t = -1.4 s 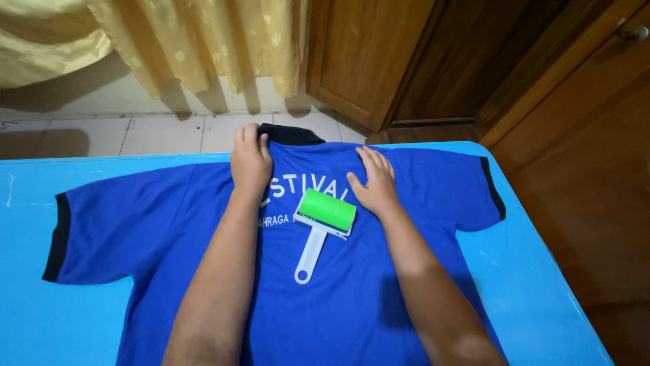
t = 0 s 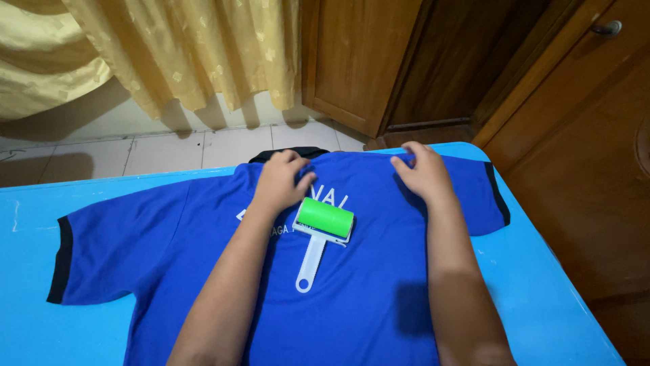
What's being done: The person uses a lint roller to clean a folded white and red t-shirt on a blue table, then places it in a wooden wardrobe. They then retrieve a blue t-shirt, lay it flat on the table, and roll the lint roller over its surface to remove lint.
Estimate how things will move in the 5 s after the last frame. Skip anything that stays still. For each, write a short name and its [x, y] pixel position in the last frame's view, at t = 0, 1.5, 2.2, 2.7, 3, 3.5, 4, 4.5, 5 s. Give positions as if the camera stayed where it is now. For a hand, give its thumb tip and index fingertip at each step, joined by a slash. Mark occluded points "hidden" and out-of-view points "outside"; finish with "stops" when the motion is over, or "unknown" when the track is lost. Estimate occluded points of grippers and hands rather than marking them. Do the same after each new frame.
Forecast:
green and white lint roller: [322, 230] [418, 174] [427, 176] [425, 169] [419, 151] [429, 171] [423, 168] [422, 158] [424, 158]
left hand: [313, 179]/[309, 164] [321, 185]/[322, 168] [422, 256]/[417, 228] [453, 278]/[455, 226] [451, 281]/[454, 228] stops
right hand: [391, 159]/[403, 146] [438, 172]/[440, 169] [440, 173]/[452, 173] [446, 171]/[451, 167] [431, 175]/[436, 163] [456, 169]/[455, 164] [445, 167]/[450, 165] [443, 165]/[442, 159] [447, 163]/[445, 161]

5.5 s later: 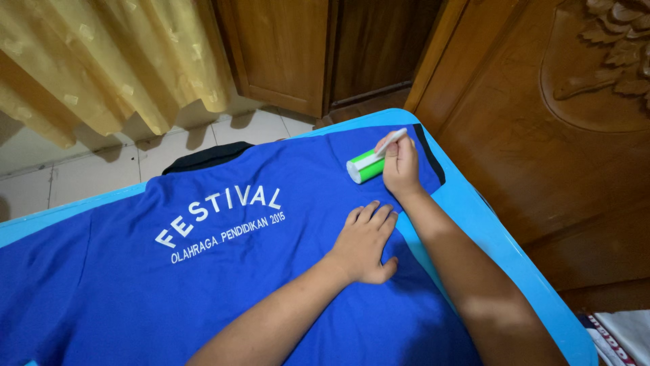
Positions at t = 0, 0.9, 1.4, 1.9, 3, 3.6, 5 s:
green and white lint roller: [371, 164] [365, 161] [361, 154] [369, 165] [373, 171] [386, 181] [392, 186]
left hand: [393, 263]/[393, 214] [393, 263]/[393, 214] [393, 263]/[394, 215] [393, 263]/[395, 215] [391, 266]/[394, 223] [389, 263]/[388, 231] [389, 264]/[388, 237]
right hand: [390, 139]/[385, 145] [382, 143]/[380, 142] [380, 143]/[377, 142] [389, 141]/[383, 143] [392, 149]/[385, 155] [406, 162]/[405, 162] [406, 166]/[401, 170]

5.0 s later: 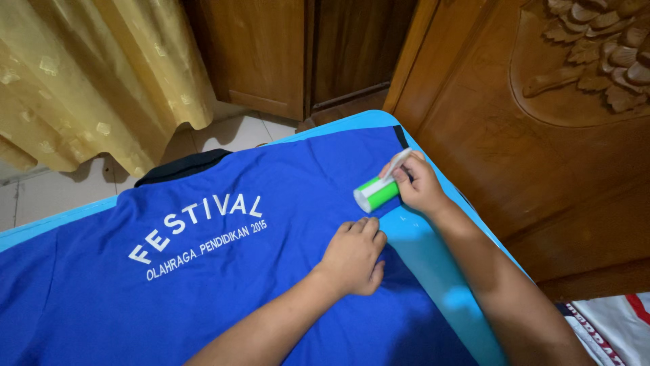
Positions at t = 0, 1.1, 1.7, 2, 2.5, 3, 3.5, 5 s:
green and white lint roller: [379, 190] [372, 174] [371, 163] [369, 148] [367, 141] [365, 136] [374, 151] [387, 177]
right hand: [392, 169]/[387, 174] [390, 162]/[391, 161] [387, 172]/[385, 167] [386, 169]/[378, 154] [393, 168]/[387, 157] [393, 168]/[384, 156] [405, 155]/[398, 152] [406, 159]/[406, 160]

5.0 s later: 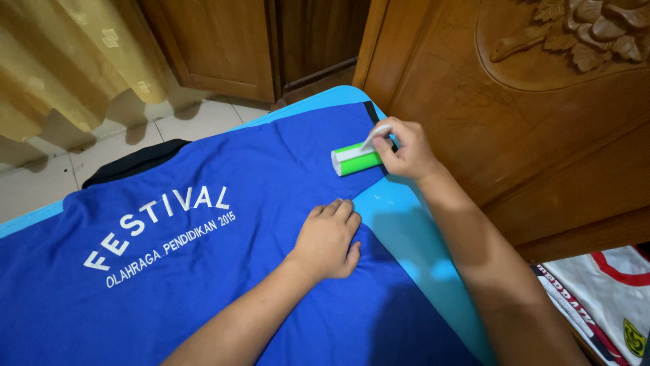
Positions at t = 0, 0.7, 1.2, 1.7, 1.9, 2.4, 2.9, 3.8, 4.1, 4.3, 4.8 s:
green and white lint roller: [357, 157] [360, 132] [369, 114] [366, 109] [366, 129] [368, 133] [372, 127] [358, 153] [348, 149] [345, 167] [341, 164]
right hand: [376, 137]/[375, 138] [376, 130]/[375, 126] [387, 133]/[380, 123] [384, 135]/[373, 121] [386, 120]/[382, 117] [388, 124]/[386, 124] [389, 126]/[386, 125] [375, 131]/[372, 135] [366, 137]/[364, 140] [365, 141]/[360, 148] [361, 143]/[353, 144]

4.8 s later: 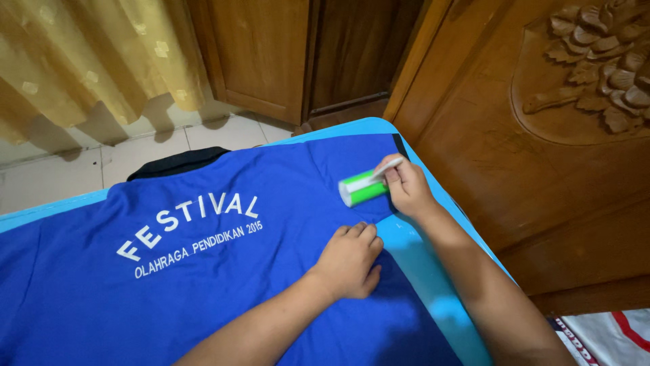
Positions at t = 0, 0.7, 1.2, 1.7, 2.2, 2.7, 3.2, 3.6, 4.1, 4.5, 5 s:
green and white lint roller: [365, 186] [345, 166] [345, 165] [347, 171] [310, 212] [287, 173] [286, 167] [292, 173] [292, 179] [296, 189] [291, 184]
left hand: [377, 273]/[373, 252] [376, 274]/[373, 254] [377, 274]/[372, 254] [377, 273]/[374, 252] [382, 283]/[390, 251] [373, 261]/[360, 220] [370, 261]/[358, 222] [368, 258]/[360, 228] [367, 257]/[359, 234] stops
right hand: [387, 168]/[378, 168] [375, 178]/[367, 172] [377, 182]/[364, 173] [372, 176]/[365, 170] [331, 222]/[327, 213] [299, 180]/[295, 171] [305, 171]/[297, 165] [309, 168]/[305, 169] [311, 166]/[308, 170] stops

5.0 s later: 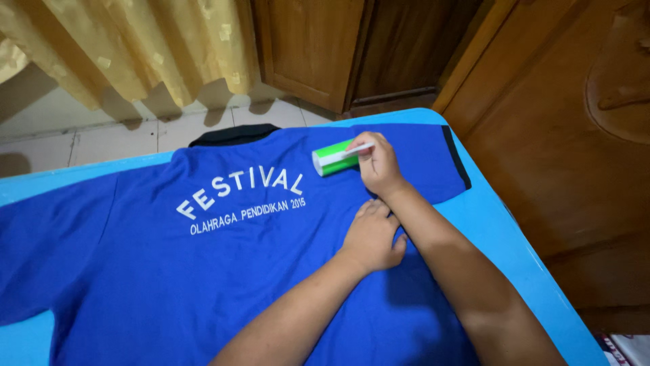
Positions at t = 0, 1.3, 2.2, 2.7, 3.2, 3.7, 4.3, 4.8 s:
green and white lint roller: [337, 158] [338, 165] [332, 149] [336, 163] [332, 152] [329, 132] [331, 142] [333, 147]
right hand: [359, 143]/[354, 149] [356, 144]/[352, 151] [351, 145]/[348, 148] [353, 142]/[351, 147] [353, 143]/[347, 147] [349, 156]/[338, 143] [353, 149]/[343, 143] [355, 146]/[347, 144]

